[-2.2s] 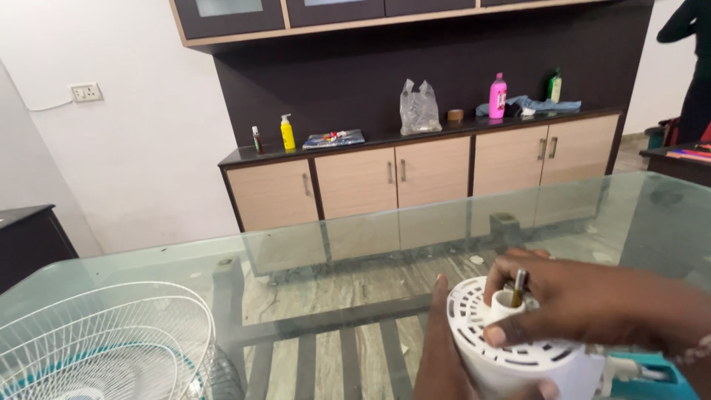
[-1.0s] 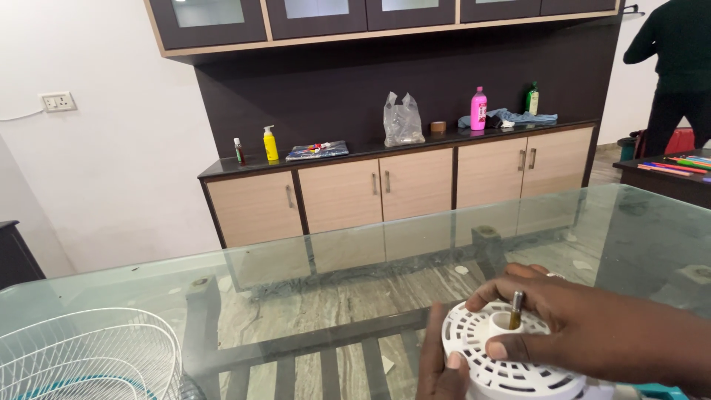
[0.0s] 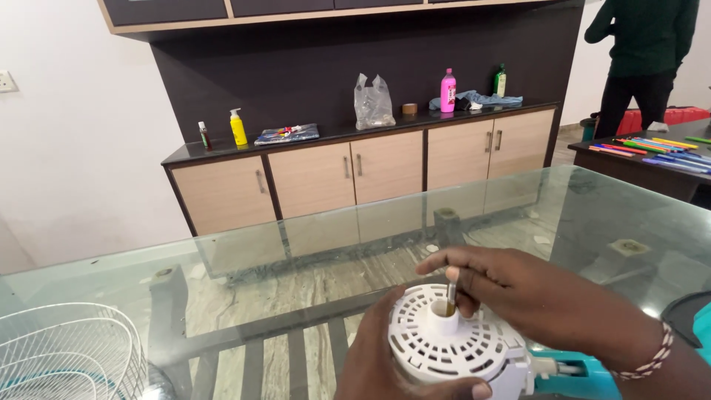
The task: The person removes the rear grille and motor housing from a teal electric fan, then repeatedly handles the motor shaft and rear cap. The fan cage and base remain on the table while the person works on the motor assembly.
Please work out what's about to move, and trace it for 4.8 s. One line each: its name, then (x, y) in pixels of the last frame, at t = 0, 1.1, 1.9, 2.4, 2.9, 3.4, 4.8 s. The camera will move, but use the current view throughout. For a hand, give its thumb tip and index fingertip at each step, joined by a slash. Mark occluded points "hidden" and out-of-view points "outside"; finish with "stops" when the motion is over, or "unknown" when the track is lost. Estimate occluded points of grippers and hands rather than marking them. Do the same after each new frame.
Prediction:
teal table fan with white motor housing: (513, 378) (503, 376) (500, 372) (521, 340) (532, 281) (527, 274) outside
white round vented motor cap: (447, 330) (441, 294) (439, 308) (429, 303) (500, 151) (557, 157) (649, 229)
left hand: (475, 376)/(399, 289) (452, 316)/(398, 268) (449, 361)/(399, 281) (446, 380)/(394, 284) (478, 244)/(447, 89) (590, 178)/(545, 71) (622, 267)/(692, 136)
right hand: (454, 272)/(438, 276) (472, 210)/(457, 232) (550, 345)/(516, 291) (555, 371)/(540, 317) (519, 321)/(554, 271) (485, 282)/(541, 261) outside/(558, 375)

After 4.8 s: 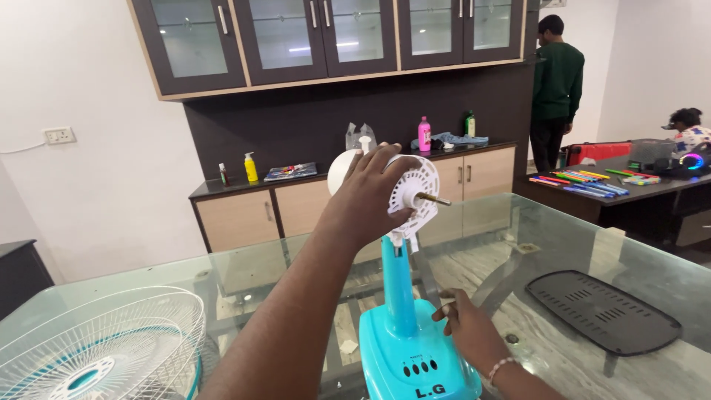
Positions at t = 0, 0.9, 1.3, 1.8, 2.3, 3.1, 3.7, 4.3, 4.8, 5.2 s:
teal table fan with white motor housing: (398, 267) (440, 274) (432, 272) (418, 299) (388, 227) (390, 225) (391, 238) stops
white round vented motor cap: (413, 197) (462, 200) (453, 197) (436, 233) (437, 234) (441, 239) (443, 245) stops
left hand: (411, 212)/(417, 166) (451, 218)/(470, 165) (440, 217)/(454, 167) (416, 246)/(419, 187) (387, 193)/(341, 179) (389, 183)/(355, 191) (397, 188)/(352, 196) (386, 182)/(354, 205) stops
right hand: (445, 310)/(441, 297) (327, 391)/(330, 387) (358, 379)/(358, 366) (456, 252)/(483, 221) (451, 250)/(456, 233) (409, 273)/(470, 203) (414, 281)/(458, 208) (417, 288)/(444, 201) (418, 287)/(438, 198) (420, 284)/(440, 204)

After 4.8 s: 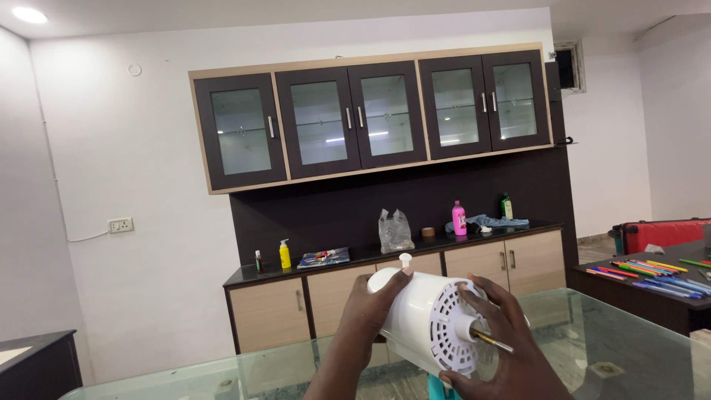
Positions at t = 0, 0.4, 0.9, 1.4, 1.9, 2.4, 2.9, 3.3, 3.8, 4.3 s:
left hand: (406, 272)/(380, 286) (408, 271)/(380, 289) (407, 269)/(379, 290) (407, 269)/(380, 287) (408, 268)/(379, 283) (403, 265)/(376, 284) (401, 264)/(379, 285) (402, 263)/(379, 287) (393, 263)/(388, 285) (406, 253)/(382, 276)
right hand: (444, 373)/(459, 284) (447, 369)/(461, 288) (458, 382)/(452, 297) (464, 378)/(452, 302) (469, 377)/(449, 302) (472, 380)/(457, 301) (447, 378)/(465, 281) (438, 365)/(468, 279) (459, 370)/(460, 295) (460, 371)/(471, 316)

